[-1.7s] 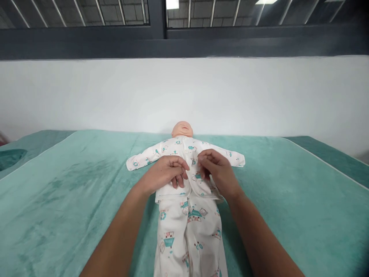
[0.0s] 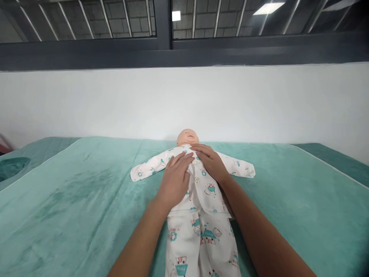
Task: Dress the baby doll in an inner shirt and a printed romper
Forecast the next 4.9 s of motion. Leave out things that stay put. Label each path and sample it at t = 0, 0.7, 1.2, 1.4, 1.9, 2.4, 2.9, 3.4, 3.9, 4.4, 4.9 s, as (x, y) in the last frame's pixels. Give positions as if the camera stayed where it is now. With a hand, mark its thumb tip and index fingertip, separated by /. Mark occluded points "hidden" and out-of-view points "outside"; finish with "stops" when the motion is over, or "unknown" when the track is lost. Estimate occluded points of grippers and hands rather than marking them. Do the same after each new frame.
white printed baby shirt: (195, 177) (195, 177) (195, 177) (195, 177) (194, 177) (192, 174) (193, 175) (191, 178) (189, 182) (193, 182) (192, 182)
white printed baby pants: (201, 247) (201, 247) (201, 247) (201, 247) (201, 247) (201, 247) (201, 247) (201, 247) (201, 247) (198, 253) (197, 254)
left hand: (184, 172)/(196, 159) (183, 171)/(196, 160) (182, 168)/(191, 153) (184, 170)/(197, 155) (181, 164)/(186, 152) (128, 173)/(133, 164) (136, 172)/(139, 159) (154, 176)/(154, 171) (185, 212)/(171, 229) (178, 193)/(173, 210) (177, 193)/(172, 209)
right hand: (198, 152)/(191, 149) (199, 151)/(194, 148) (199, 151)/(192, 147) (198, 152)/(193, 142) (197, 154)/(188, 147) (231, 168)/(231, 159) (248, 169)/(248, 165) (226, 189)/(227, 195) outside/(215, 267) outside outside

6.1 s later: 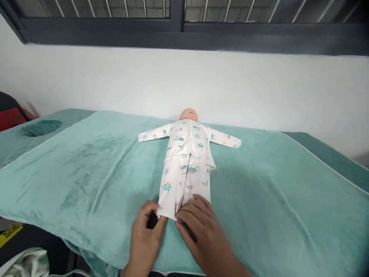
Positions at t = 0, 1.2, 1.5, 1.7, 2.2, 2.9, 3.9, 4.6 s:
cream printed romper: (26, 265) (26, 265) (43, 248) (55, 237) (84, 208) hidden (251, 151) (251, 151)
left hand: (163, 210)/(159, 206) (153, 252)/(163, 248) unknown

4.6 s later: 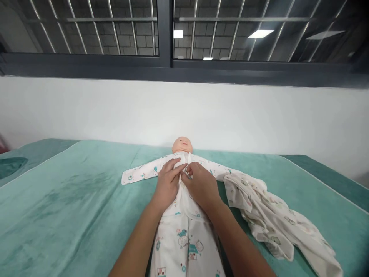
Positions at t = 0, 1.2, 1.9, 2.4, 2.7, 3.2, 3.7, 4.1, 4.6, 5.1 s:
left hand: (178, 172)/(188, 166) (185, 185)/(189, 182) (187, 184)/(190, 185) (188, 182)/(191, 185) (193, 184)/(186, 183) (177, 171)/(176, 175) (124, 169)/(123, 173) (136, 175)/(138, 166) (156, 158)/(157, 162) (154, 159)/(154, 164)
right hand: (185, 174)/(189, 176) (196, 178)/(199, 186) (196, 190)/(197, 194) (196, 181)/(195, 183) (198, 180)/(197, 182) (200, 178)/(201, 182) (233, 178)/(230, 180) (244, 186)/(246, 192) (240, 186)/(241, 190) (224, 168)/(226, 167)

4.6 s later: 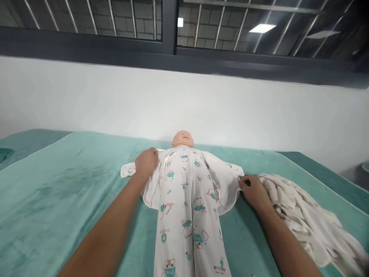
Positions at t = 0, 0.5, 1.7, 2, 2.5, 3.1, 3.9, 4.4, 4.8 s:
white printed baby shirt: (187, 173) (187, 173) (186, 169) (186, 170) (168, 183) (161, 185) (219, 179) (224, 181) (219, 179)
left hand: (156, 151)/(157, 156) (155, 152)/(154, 158) (154, 155)/(155, 159) (153, 155)/(154, 159) (144, 163)/(147, 162) (146, 165)/(148, 160) (183, 160)/(185, 157) (211, 169)/(209, 164) (200, 156)/(201, 152)
right hand: (240, 180)/(240, 184) (226, 163)/(227, 161) (162, 161)/(160, 161) (157, 163)/(156, 159) (171, 149)/(171, 149) (193, 151)/(188, 149) (220, 161)/(217, 161) (221, 160)/(218, 160) (228, 160)/(223, 159)

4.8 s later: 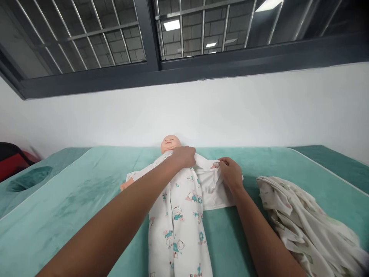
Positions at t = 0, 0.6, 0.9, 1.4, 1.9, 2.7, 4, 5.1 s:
white printed baby pants: (178, 231) (178, 231) (178, 231) (176, 225) (178, 229) (179, 252) outside hidden
left hand: (191, 163)/(193, 158) (190, 162)/(192, 157) (197, 167)/(197, 162) (159, 168)/(160, 166) (163, 181)/(159, 175) (159, 208)/(156, 197) outside/(148, 254) unknown
right hand: (222, 164)/(218, 162) (225, 164)/(223, 160) (229, 158)/(229, 157) (189, 169)/(188, 164) (193, 167)/(198, 173) (190, 194)/(199, 200) (192, 276)/(197, 260) unknown

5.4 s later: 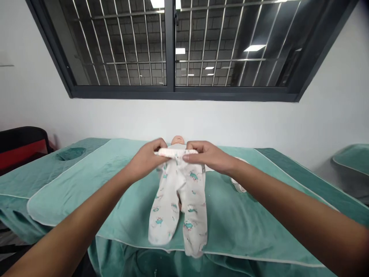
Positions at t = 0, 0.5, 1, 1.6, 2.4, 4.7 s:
baby doll: (178, 146) (178, 146) (178, 146) (178, 152) (132, 144) (132, 148)
white printed baby shirt: (200, 162) (200, 162) (200, 162) (200, 162) (200, 162) (31, 274)
white printed baby pants: (180, 194) (173, 181) (156, 191) (157, 184) (157, 184) outside
left hand: (173, 157)/(167, 154) (172, 172)/(172, 170) (160, 172)/(159, 169) (176, 151)/(176, 154) (125, 147)/(125, 150) outside
right hand: (183, 157)/(193, 159) (187, 146)/(189, 149) (180, 166)/(178, 161) (181, 141)/(184, 145) (138, 137)/(139, 138) (174, 192)/(171, 191)

